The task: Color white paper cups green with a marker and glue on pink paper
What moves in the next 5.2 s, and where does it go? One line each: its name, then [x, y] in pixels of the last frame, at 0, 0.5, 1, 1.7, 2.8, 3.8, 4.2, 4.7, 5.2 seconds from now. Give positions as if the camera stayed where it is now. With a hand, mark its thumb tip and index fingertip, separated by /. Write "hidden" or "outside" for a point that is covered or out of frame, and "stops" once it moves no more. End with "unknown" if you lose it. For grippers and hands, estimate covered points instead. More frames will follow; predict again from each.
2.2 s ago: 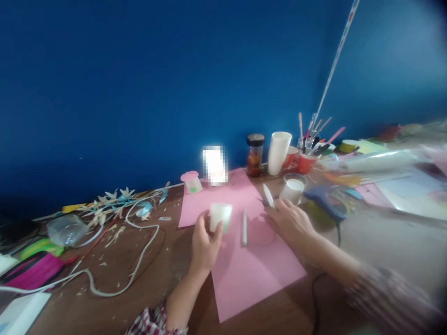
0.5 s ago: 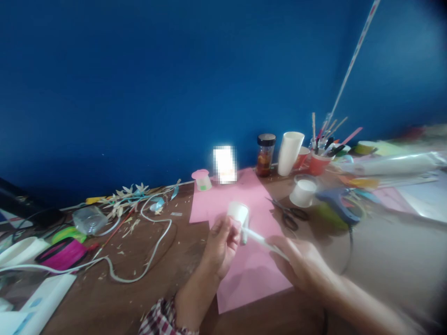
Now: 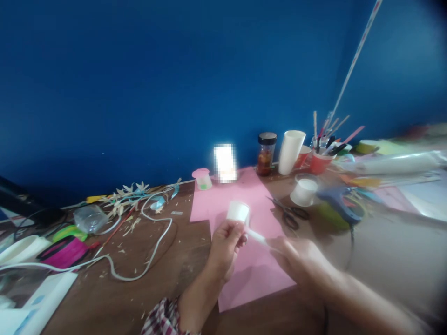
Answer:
white paper cup with green mark: [238, 213] [238, 214] [240, 213] [239, 214] [233, 213] [229, 209] [224, 214] [211, 211] [221, 214]
slim white pen-like tool: [258, 238] [257, 238] [260, 235] [338, 134] [328, 132] hidden hidden hidden hidden
left hand: [245, 222]/[241, 229] [246, 223]/[243, 233] [245, 225]/[240, 225] [241, 226]/[228, 211] [235, 221]/[222, 209] [222, 214]/[229, 208] [224, 215]/[226, 207] [218, 213]/[207, 202] [228, 221]/[212, 202]
right hand: [276, 249]/[268, 246] [278, 250]/[267, 247] [279, 247]/[271, 241] [349, 120]/[344, 135] [329, 127]/[336, 130] [242, 228]/[238, 213] [243, 231]/[233, 214] [286, 214]/[286, 213] [273, 228]/[273, 220]

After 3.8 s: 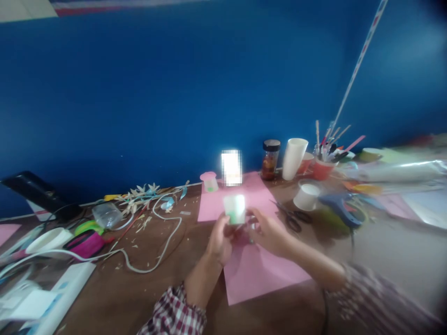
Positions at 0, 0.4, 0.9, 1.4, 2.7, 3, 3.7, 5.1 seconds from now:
white paper cup with green mark: [235, 209] [231, 214] [219, 211] [229, 214] [233, 218] stops
small pink paper circle: [208, 176] [208, 176] [208, 176] [208, 176] hidden [208, 174] [248, 200] [254, 217]
left hand: [229, 214]/[235, 209] [231, 215]/[233, 208] [225, 214]/[215, 204] [234, 222]/[219, 203] unknown
right hand: [247, 228]/[243, 214] [248, 231]/[238, 215] [289, 217]/[289, 216] [276, 230]/[276, 222] [269, 220]/[264, 214] [268, 220]/[264, 214] [262, 217]/[260, 206] [274, 214]/[262, 209]

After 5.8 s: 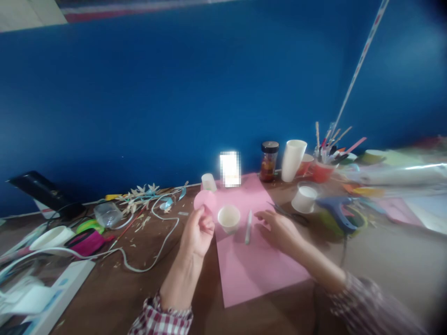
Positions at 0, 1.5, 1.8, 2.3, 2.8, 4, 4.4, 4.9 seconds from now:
white marker: [249, 227] [268, 199] stops
large pink paper circle: [265, 235] [265, 235] [265, 235] [266, 233] [260, 233] [258, 243] [257, 242] [257, 239]
black-handled scissors: [295, 216] [295, 216] [295, 216] [295, 216] [295, 216] [295, 216] [272, 212] [276, 211]
left hand: [206, 206]/[201, 211] [205, 212]/[201, 214] [204, 211]/[200, 215] [208, 212]/[204, 215] [207, 213]/[203, 214] [251, 241]/[250, 250] [252, 240]/[249, 250] [249, 237]/[247, 244]
right hand: [260, 223]/[256, 216] [273, 207]/[274, 203] [272, 233]/[274, 236] [273, 231]/[273, 223] [271, 225]/[275, 230] [287, 216]/[284, 217] [292, 219]/[288, 217] [292, 216]/[290, 215]

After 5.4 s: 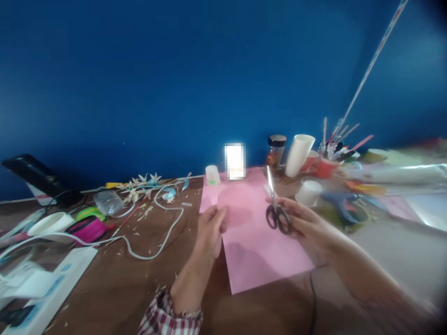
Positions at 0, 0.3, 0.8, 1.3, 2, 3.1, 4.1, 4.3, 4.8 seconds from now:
large pink paper circle: [235, 206] [218, 196] [212, 198] [203, 195] [189, 192] [233, 208] stops
black-handled scissors: [275, 207] hidden [239, 237] [242, 248] [239, 248] [252, 209] stops
left hand: [229, 207]/[225, 217] [213, 201]/[208, 210] [206, 200]/[204, 208] [195, 196]/[191, 203] [186, 196]/[181, 204] [227, 208]/[221, 219] [227, 209]/[220, 220] [228, 209]/[221, 220] [228, 209]/[223, 218]
right hand: [279, 213]/[269, 203] [266, 227]/[254, 220] [252, 243]/[249, 237] [245, 258]/[238, 248] [244, 262]/[236, 249] [255, 226]/[251, 219] stops

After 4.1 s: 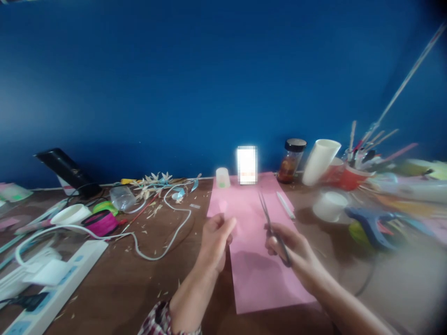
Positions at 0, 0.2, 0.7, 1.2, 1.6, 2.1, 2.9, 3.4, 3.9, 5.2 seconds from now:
large pink paper circle: [243, 216] [243, 216] [244, 216] [244, 216] [243, 216] [259, 232] [262, 228] [263, 229] [256, 220] [233, 204]
black-handled scissors: [272, 232] [272, 232] [272, 232] [272, 232] [272, 232] [283, 219] [288, 218] [288, 219] [284, 219] [261, 252]
left hand: [237, 217]/[229, 227] [238, 217]/[229, 228] [238, 217]/[232, 226] [238, 217]/[233, 226] [238, 217]/[232, 225] [243, 233]/[249, 224] [239, 219]/[240, 208] [250, 224]/[248, 231] [241, 217]/[237, 223] [228, 211]/[223, 219]
right hand: [268, 237]/[263, 229] [267, 237]/[262, 229] [266, 237]/[262, 231] [267, 238]/[262, 233] [266, 236]/[263, 232] [279, 229]/[270, 220] [277, 227]/[279, 215] [277, 227]/[279, 215] [274, 228]/[275, 217] [256, 260]/[249, 253]

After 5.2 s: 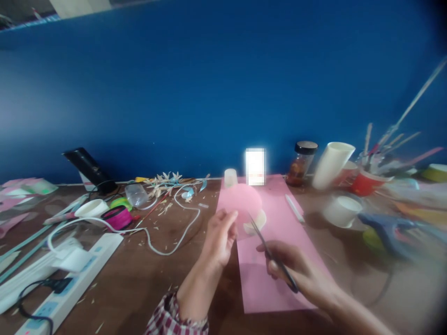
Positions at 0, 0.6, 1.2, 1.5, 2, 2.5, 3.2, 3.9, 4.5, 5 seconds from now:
large pink paper circle: [242, 204] [250, 211] [251, 211] [251, 211] [250, 211] [250, 211] [250, 211] [248, 211] [250, 210] [245, 209]
left hand: [238, 211]/[233, 218] [247, 216]/[241, 224] [247, 216]/[240, 227] [247, 216]/[240, 227] [246, 216]/[239, 227] [246, 216]/[238, 227] [246, 216]/[239, 227] [246, 216]/[239, 227] [246, 216]/[239, 226] [240, 213]/[235, 223]

